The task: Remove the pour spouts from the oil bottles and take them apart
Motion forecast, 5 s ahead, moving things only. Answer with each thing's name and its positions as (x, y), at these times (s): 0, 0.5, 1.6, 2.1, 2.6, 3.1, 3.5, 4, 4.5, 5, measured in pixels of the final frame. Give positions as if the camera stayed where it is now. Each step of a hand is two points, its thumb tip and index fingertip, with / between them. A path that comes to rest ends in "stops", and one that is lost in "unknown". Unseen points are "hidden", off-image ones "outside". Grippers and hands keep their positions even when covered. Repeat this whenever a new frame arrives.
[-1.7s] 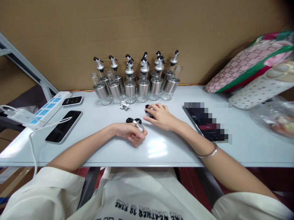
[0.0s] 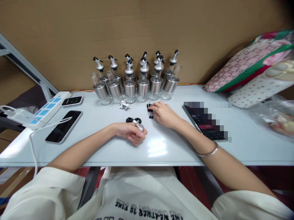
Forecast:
tiny black spout cap: (134, 122) (135, 119) (146, 120) (149, 110) (152, 114) stops
right hand: (156, 112)/(148, 109) (140, 116)/(134, 119) (143, 117)/(154, 124) (150, 109)/(150, 112) (153, 112)/(151, 115) (150, 113)/(149, 116) (152, 113)/(151, 117) (152, 119)/(148, 117) (151, 119)/(147, 118) (154, 117)/(150, 117)

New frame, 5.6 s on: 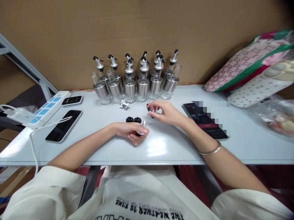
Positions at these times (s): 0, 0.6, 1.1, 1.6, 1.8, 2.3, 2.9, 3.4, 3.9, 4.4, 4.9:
silver pour spout body: (143, 125) (141, 129) (142, 127) (141, 110) (143, 108) (146, 109) (142, 110) (139, 113) (136, 110) (132, 108) (125, 99)
black round spout stopper: (137, 134) (139, 135) (141, 133) (145, 114) (149, 109) (151, 108) (148, 110) (145, 113) (143, 110) (139, 109) (147, 102)
left hand: (148, 131)/(139, 136) (147, 115)/(143, 138) (148, 118)/(145, 133) (136, 102)/(141, 114) (137, 103)/(142, 113) (141, 109)/(145, 114) (139, 113)/(135, 114) (135, 114)/(128, 116) (132, 109)/(126, 116) (129, 105)/(121, 114) (127, 100)/(123, 105)
right hand: (149, 115)/(147, 112) (142, 121)/(142, 122) (141, 117)/(146, 123) (145, 113)/(145, 109) (144, 113)/(144, 106) (149, 105)/(150, 112) (148, 105)/(151, 117) (143, 111)/(145, 119) (141, 112)/(141, 110) (140, 113)/(139, 108) (150, 105)/(145, 100)

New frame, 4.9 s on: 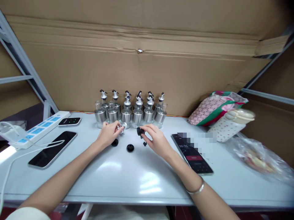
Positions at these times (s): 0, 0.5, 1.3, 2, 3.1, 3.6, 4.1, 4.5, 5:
silver pour spout body: (122, 126) (127, 133) (126, 139) (133, 139) (131, 134) (124, 133) (125, 135) stops
black round spout stopper: (140, 131) (137, 141) (138, 149) (131, 150) stops
black round spout stopper: (115, 142) hidden hidden (114, 147) (121, 148) (122, 151) stops
silver pour spout with stopper: (127, 102) (127, 102) (127, 102) (127, 102) (127, 102) (127, 102) (127, 102) (127, 102) (131, 97)
black spout lever: hidden hidden hidden hidden hidden (128, 97) (128, 97) (128, 96) (133, 92)
left hand: (124, 127)/(119, 130) (127, 136)/(126, 131) (125, 144)/(128, 137) (113, 148)/(119, 142) (123, 149)/(119, 147) (119, 137)/(119, 137) (122, 140)/(125, 136) (137, 158)/(139, 150) (134, 153)/(135, 151)
right hand: (143, 134)/(139, 129) (142, 142)/(134, 141) (141, 151)/(133, 146) (136, 153)/(130, 147) (135, 133)/(135, 134) (130, 133)/(129, 130) (130, 124)/(127, 122) (126, 109)/(127, 102) (128, 100)/(130, 96)

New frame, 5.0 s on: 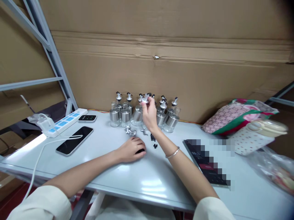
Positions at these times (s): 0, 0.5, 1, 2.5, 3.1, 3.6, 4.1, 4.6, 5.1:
glass oil bottle with steel sleeve: (138, 115) (176, 110) (189, 110) (152, 169) (153, 165) (155, 169) (155, 173) (155, 166) (154, 171)
silver pour spout with stopper: (145, 99) (215, 84) (242, 78) (159, 146) (161, 147) (164, 146) (165, 139) (162, 135) (181, 149)
black spout lever: (148, 95) (221, 78) (253, 71) (157, 139) (160, 140) (165, 143) (167, 130) (167, 129) (188, 152)
left hand: (145, 153)/(146, 152) (135, 134)/(136, 126) (145, 135)/(148, 130) (159, 184)/(155, 171) (160, 183)/(161, 165) (156, 190)/(162, 176) (148, 190)/(164, 181) (153, 182)/(165, 174) (160, 176)/(161, 174)
right hand: (143, 102)/(144, 98) (209, 83)/(207, 86) (237, 77)/(233, 82) (147, 143)/(150, 149) (149, 144)/(149, 139) (150, 144)/(162, 143) (157, 132)/(164, 131) (159, 126)/(166, 128) (169, 141)/(187, 153)

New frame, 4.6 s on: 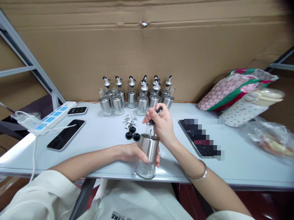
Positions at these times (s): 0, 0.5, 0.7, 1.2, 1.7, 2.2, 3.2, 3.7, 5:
glass oil bottle with steel sleeve: (148, 150) (147, 154) (138, 120) (132, 99) (132, 100) (131, 103) stops
silver pour spout with stopper: (153, 119) (173, 130) (199, 118) (183, 116) (179, 114) (154, 118) (147, 144) (147, 139) (149, 141)
black spout lever: (158, 111) (181, 132) (210, 117) (189, 112) (185, 110) (160, 115) (147, 135) (158, 117) (151, 121)
left hand: (147, 165)/(159, 155) (152, 160)/(155, 156) (146, 123)/(141, 112) (138, 101)/(133, 91) (137, 103)/(131, 90) (157, 150)/(156, 141) (156, 153)/(147, 156) (157, 143)/(151, 147) (158, 149)/(152, 145)
right hand: (149, 109)/(158, 110) (160, 124)/(180, 133) (188, 108)/(207, 119) (173, 106)/(188, 111) (168, 105)/(183, 108) (149, 119)/(156, 115) (141, 134)/(151, 139) (156, 116)/(157, 120) (153, 123)/(150, 123)

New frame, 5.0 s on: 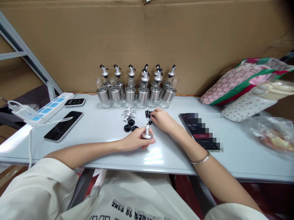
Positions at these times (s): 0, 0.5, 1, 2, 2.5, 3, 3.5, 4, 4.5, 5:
silver pour spout with stopper: (147, 133) (147, 133) (147, 133) (147, 133) (147, 133) (146, 130) (147, 131) (148, 133) (152, 155) (151, 198)
tiny black spout cap: (148, 125) (148, 125) (148, 125) (148, 125) (148, 124) (145, 122) (129, 129) (111, 136) (90, 144) (90, 144)
left hand: (156, 142)/(150, 137) (157, 142)/(150, 137) (156, 142)/(151, 138) (156, 141)/(151, 137) (157, 141)/(151, 138) (157, 136)/(150, 133) (157, 138)/(148, 143) (158, 142)/(151, 138) (157, 166)/(153, 159) (151, 204)/(144, 190)
right hand: (153, 116)/(149, 116) (155, 116)/(150, 115) (152, 117)/(151, 119) (145, 118)/(143, 116) (146, 118)/(147, 113) (147, 117)/(147, 121) (145, 124)/(150, 129) (151, 112)/(158, 120) (146, 117)/(147, 121) (104, 148)/(97, 143)

